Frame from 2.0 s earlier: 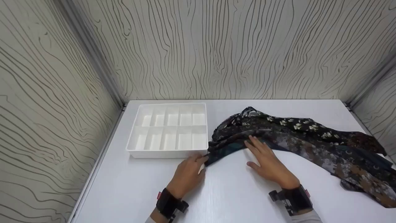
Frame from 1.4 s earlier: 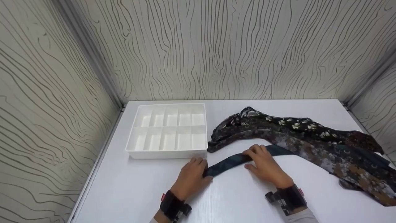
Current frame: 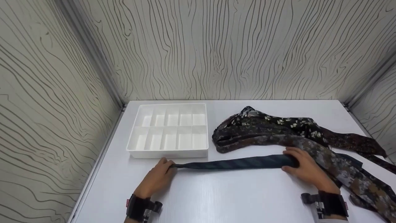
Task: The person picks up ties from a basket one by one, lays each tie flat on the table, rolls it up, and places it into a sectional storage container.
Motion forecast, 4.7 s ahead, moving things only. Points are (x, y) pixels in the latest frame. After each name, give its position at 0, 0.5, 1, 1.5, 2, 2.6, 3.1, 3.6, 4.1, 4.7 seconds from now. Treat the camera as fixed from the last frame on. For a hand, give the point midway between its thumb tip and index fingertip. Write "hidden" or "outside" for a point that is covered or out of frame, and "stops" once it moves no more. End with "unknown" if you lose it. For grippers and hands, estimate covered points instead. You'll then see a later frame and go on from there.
dark green and navy striped tie: (247, 163) (244, 163) (241, 160) (241, 161) (238, 162) (234, 166) stops
left hand: (181, 174) (169, 169) (169, 167) (163, 166) (160, 164) (152, 163) (144, 165) (142, 169) (147, 169) (154, 169)
right hand: (287, 166) (294, 167) (292, 159) (302, 164) (303, 156) (302, 165) (305, 172) (306, 169) (288, 171) (285, 174)

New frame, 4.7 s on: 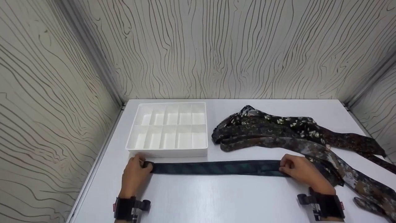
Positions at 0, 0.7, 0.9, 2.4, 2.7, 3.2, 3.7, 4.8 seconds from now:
dark green and navy striped tie: (235, 167) (237, 168) (237, 168) (236, 168) (228, 168) (219, 169) (218, 169) (240, 168)
left hand: (153, 167) (166, 166) (166, 166) (172, 174) (172, 172) (177, 170) (184, 175) (189, 173)
right hand: (284, 173) (284, 173) (284, 173) (249, 174) (239, 174) (231, 179) (230, 178) (197, 186)

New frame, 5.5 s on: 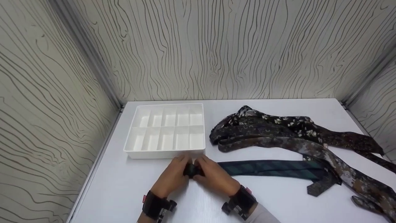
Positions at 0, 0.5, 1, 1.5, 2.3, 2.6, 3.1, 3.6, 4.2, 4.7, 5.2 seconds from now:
dark green and navy striped tie: (241, 168) (245, 169) (247, 168) (247, 168) (251, 169) (252, 170) (253, 170) (254, 170) (256, 169) (256, 169) (218, 174)
left hand: (195, 173) (198, 177) (200, 176) (203, 177) (211, 176) (214, 177) (216, 178) (217, 179) (222, 177) (223, 179) (222, 180)
right hand: (199, 176) (202, 178) (207, 175) (206, 175) (211, 176) (212, 177) (215, 179) (218, 179) (221, 178) (222, 180) (223, 181)

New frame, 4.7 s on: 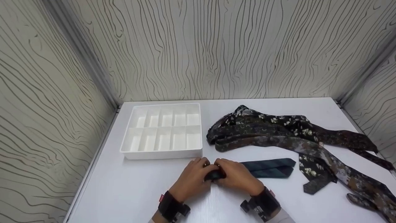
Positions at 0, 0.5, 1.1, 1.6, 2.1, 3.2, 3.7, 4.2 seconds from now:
dark green and navy striped tie: (252, 168) (216, 174) (219, 172) (220, 172) (222, 170) stops
left hand: (220, 179) (219, 180) (223, 177) (224, 177) (224, 175) stops
right hand: (219, 180) (221, 181) (223, 178) (223, 178) (229, 178) (236, 175) (229, 177) (229, 176)

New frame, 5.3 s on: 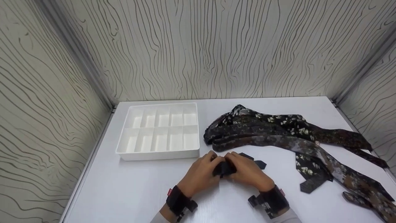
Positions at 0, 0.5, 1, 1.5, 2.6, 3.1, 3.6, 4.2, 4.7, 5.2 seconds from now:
dark green and navy striped tie: (224, 168) (225, 170) (226, 170) (225, 172) (223, 168) (217, 163) (216, 164) (210, 159) (175, 134) (159, 130)
left hand: (228, 172) (228, 176) (230, 175) (231, 178) (225, 163) (225, 164) (224, 169) (217, 165) (182, 138) (165, 136)
right hand: (228, 174) (228, 175) (229, 174) (227, 178) (234, 172) (228, 166) (225, 172) (230, 159) (204, 145) (202, 145)

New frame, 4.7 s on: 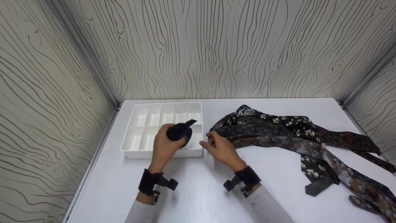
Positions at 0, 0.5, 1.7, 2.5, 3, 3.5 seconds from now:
dark green and navy striped tie: (179, 133) (164, 129) (167, 131) (167, 134) (166, 137) (164, 140)
left hand: (187, 137) (169, 135) (171, 138) (172, 140) (173, 140) (202, 156)
right hand: (208, 145) (206, 145) (206, 145) (206, 146) (211, 145) (228, 157)

